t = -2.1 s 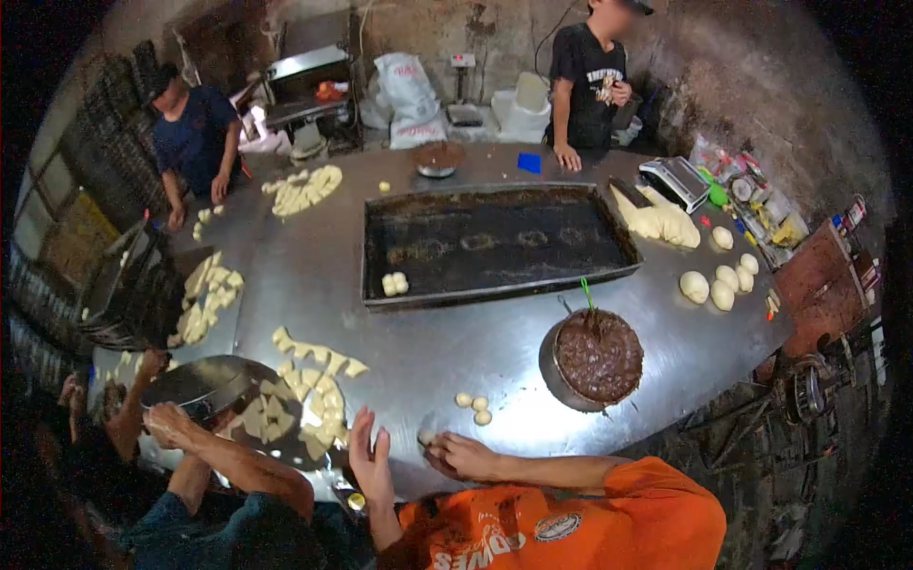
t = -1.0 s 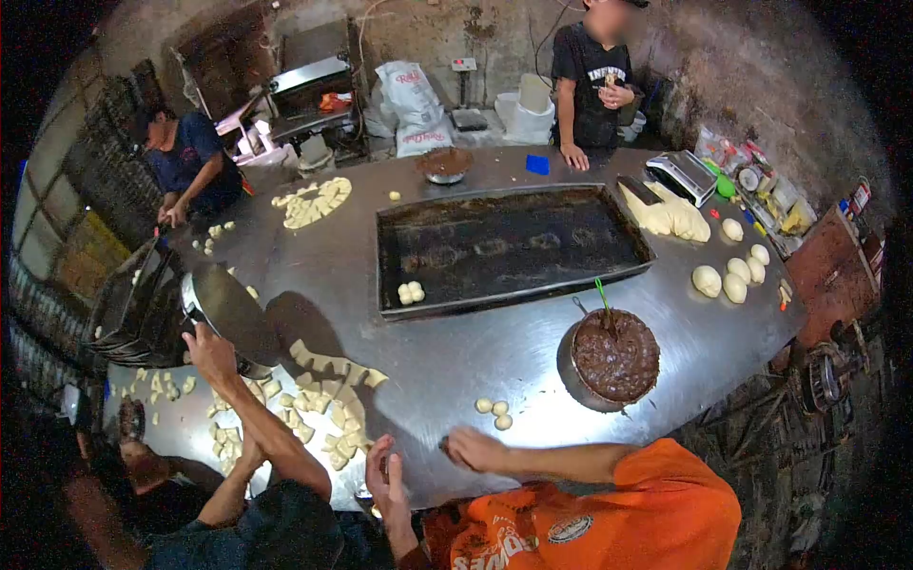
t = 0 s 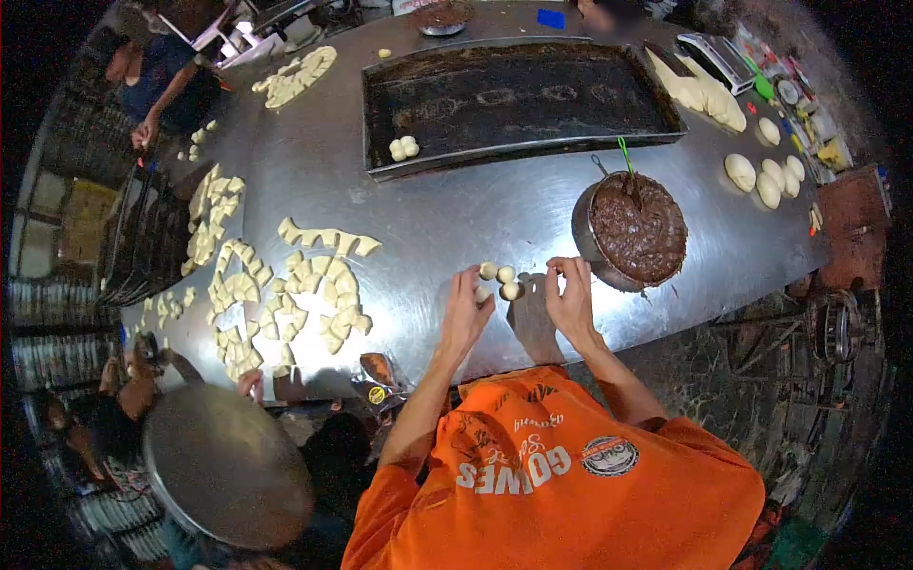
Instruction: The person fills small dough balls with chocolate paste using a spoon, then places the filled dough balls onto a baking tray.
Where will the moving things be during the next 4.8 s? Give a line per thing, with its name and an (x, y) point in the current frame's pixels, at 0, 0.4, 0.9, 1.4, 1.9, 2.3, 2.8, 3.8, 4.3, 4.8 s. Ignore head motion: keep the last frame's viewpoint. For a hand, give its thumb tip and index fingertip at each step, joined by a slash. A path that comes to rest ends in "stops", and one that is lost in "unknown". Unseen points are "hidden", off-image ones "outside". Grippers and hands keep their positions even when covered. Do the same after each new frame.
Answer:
cluster of four dough balls: (498, 282) (495, 276) (490, 275) (481, 279) (480, 282) (490, 267) (472, 275) (456, 129) stops
left hand: (487, 298)/(474, 268) (491, 291)/(480, 263) (484, 293)/(481, 257) (477, 295)/(470, 268) (494, 304)/(455, 259) (500, 266)/(497, 258) (443, 295)/(391, 266) (348, 400)/(331, 404) (402, 377)/(344, 391) (396, 384)/(352, 388)
right hand: (550, 273)/(550, 266) (505, 296)/(514, 275) (499, 289)/(492, 261) (486, 292)/(478, 267) (502, 300)/(506, 263) (529, 268)/(525, 247) (492, 297)/(501, 258) (458, 144)/(450, 127) (486, 134)/(477, 107) (453, 304)/(443, 293)

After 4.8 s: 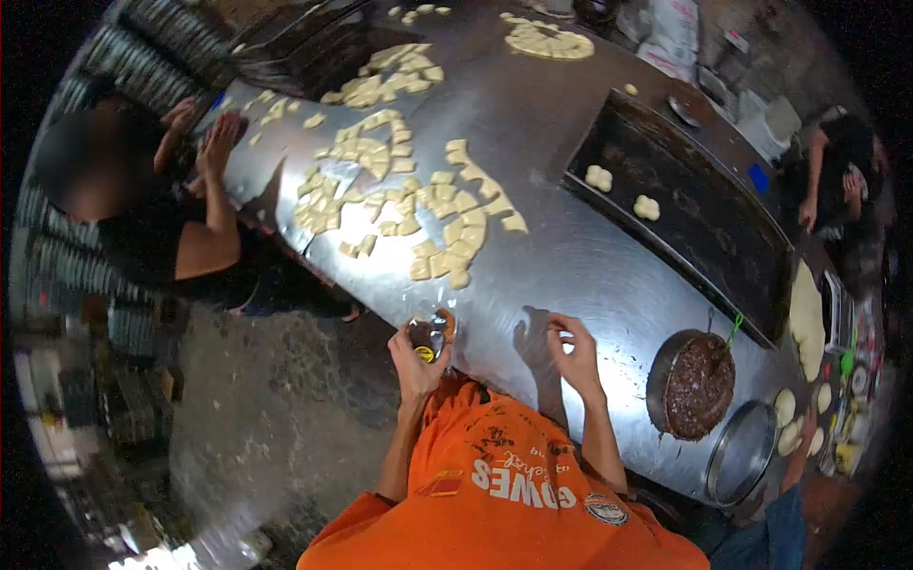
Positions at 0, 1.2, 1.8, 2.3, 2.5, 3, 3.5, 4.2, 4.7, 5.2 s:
bread in clear wrapper with yellow sticker: (431, 336) (475, 356) (474, 365) (468, 369) (463, 375) (460, 378) (448, 367) (379, 357) (397, 408) (398, 454)
small piece of bread: hidden hidden hidden hidden hidden hidden (476, 348) (591, 322) outside hidden
left hand: (446, 348)/(406, 321) (472, 379)/(468, 332) (476, 379)/(467, 337) (480, 383)/(472, 359) (473, 384)/(469, 362) (465, 387)/(465, 365) (450, 374)/(449, 353) (385, 364)/(376, 353) (402, 407)/(391, 400) (396, 456)/(386, 455)
right hand: (554, 332)/(552, 316) (499, 370)/(503, 351) (500, 356)/(500, 345) (484, 374)/(479, 357) (483, 374)/(482, 363) (486, 384)/(478, 365) (480, 362)/(473, 350) (591, 325)/(596, 317) outside outside

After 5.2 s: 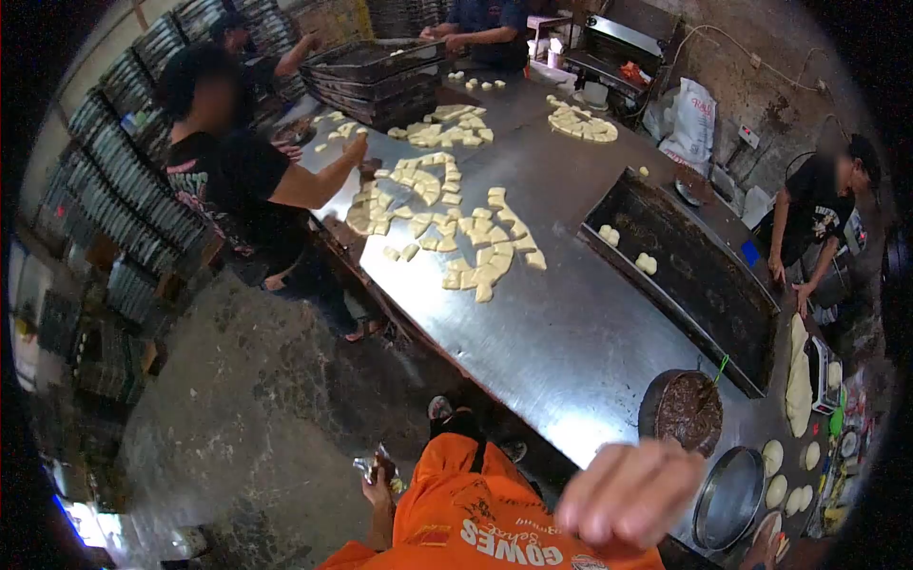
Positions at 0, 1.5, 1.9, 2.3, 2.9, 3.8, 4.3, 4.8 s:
bread in clear wrapper with yellow sticker: (378, 470) (415, 431) (429, 329) (452, 321) (463, 321) stops
small dough ball: hidden hidden hidden hidden (458, 267) (537, 341) (523, 339) (550, 350)
small dough ball: hidden hidden hidden hidden hidden (527, 392) (569, 415) (570, 395)
left hand: (378, 468)/(366, 468) (412, 428)/(419, 417) (420, 320)/(413, 321) (445, 307)/(399, 310) (473, 272)/(474, 262) (556, 347)/(555, 336) (551, 345)/(548, 335) (565, 348)/(561, 340)
right hand: (616, 533)/(604, 525) (409, 438)/(428, 428) (493, 421)/(498, 417) (563, 428)/(565, 417) (510, 324)/(510, 316) (539, 373)/(544, 370) (565, 395)/(571, 385) (575, 378)/(580, 375)

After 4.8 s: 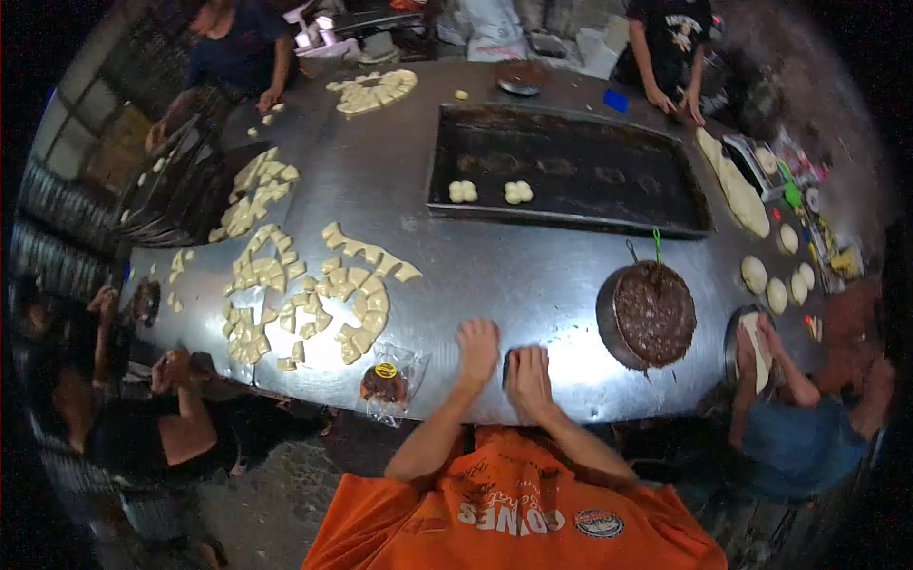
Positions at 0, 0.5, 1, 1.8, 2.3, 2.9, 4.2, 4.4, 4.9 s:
small dough ball: (479, 341) (451, 309) (474, 288) stops
small dough ball: (526, 368) (495, 287) (517, 286) stops
small dough ball: hidden hidden (363, 325) (451, 394) (440, 349) (438, 365) (463, 304) stops
small dough ball: hidden hidden (378, 297) (535, 390) (533, 355) (547, 372) (520, 288) (515, 315) (560, 327)
left hand: (491, 333)/(483, 328) (452, 314)/(448, 300) (378, 317)/(368, 314) (474, 388)/(466, 377) (465, 357)/(456, 347) (466, 367)/(459, 355) (523, 295)/(527, 280) (515, 305)/(514, 300) (556, 334)/(560, 318)
right hand: (519, 362)/(521, 356) (489, 290)/(487, 279) (383, 299)/(387, 294) (517, 389)/(519, 381) (519, 369)/(522, 361) (526, 377)/(526, 370) (564, 384)/(563, 374) (617, 368)/(618, 358) (566, 338)/(561, 317)

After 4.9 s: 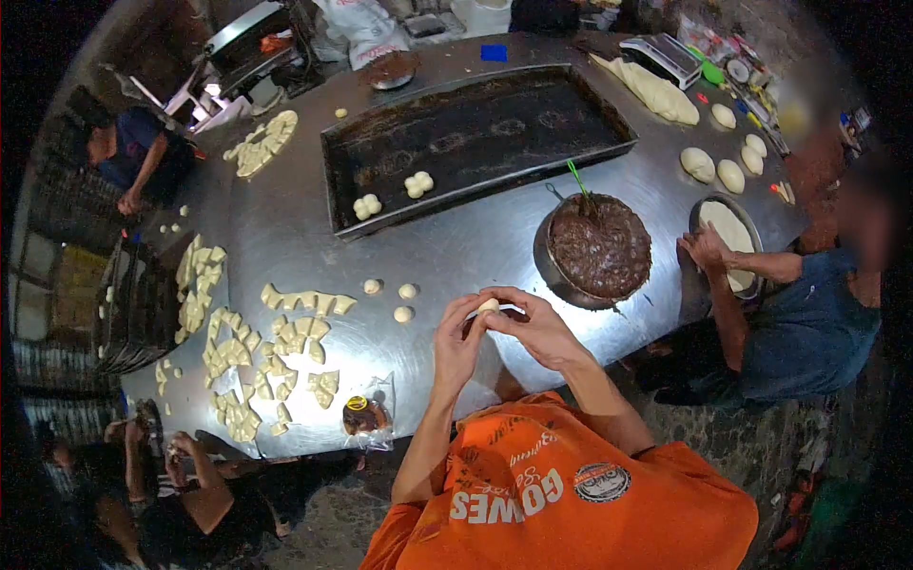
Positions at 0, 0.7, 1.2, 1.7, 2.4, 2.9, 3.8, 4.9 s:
small dough ball: (486, 306) (581, 274) (580, 284) (491, 302) (437, 333) (423, 336) (449, 346) (451, 349)
left hand: (485, 314)/(485, 296) (522, 325)/(519, 305) (505, 319)/(506, 303) (456, 300)/(463, 282) (428, 337)/(432, 319) (421, 345)/(399, 315) (361, 381)/(349, 363) (405, 321)/(401, 304)
right hand: (492, 316)/(484, 296) (581, 283)/(578, 274) (581, 283)/(576, 277) (514, 306)/(503, 290) (440, 337)/(434, 324) (433, 345)/(428, 327) (452, 345)/(446, 339) (442, 352)/(436, 343)

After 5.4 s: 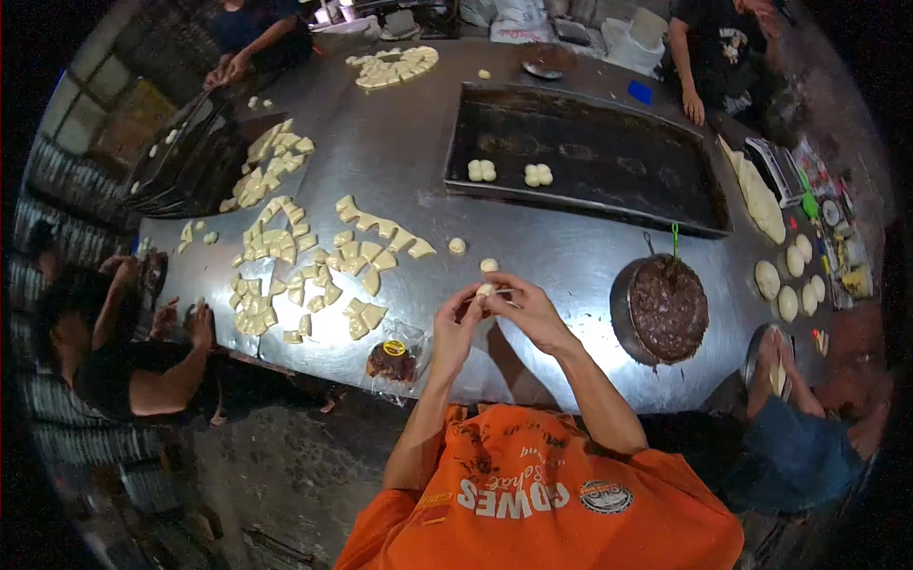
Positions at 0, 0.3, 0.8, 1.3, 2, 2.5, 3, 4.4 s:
small dough ball: (486, 291) (536, 316) (652, 326) (638, 332) (541, 311) (503, 334) (494, 354) (520, 324)
left hand: (480, 299)/(477, 284) (524, 313)/(523, 313) (567, 337)/(568, 322) (590, 341)/(598, 322) (537, 316)/(539, 287) (503, 343)/(502, 325) (436, 367)/(431, 350) (489, 272)/(499, 257)
right hand: (490, 299)/(489, 284) (547, 319)/(538, 307) (652, 331)/(651, 322) (649, 331)/(640, 320) (558, 319)/(553, 305) (515, 344)/(518, 329) (505, 364)/(502, 353) (515, 332)/(522, 315)

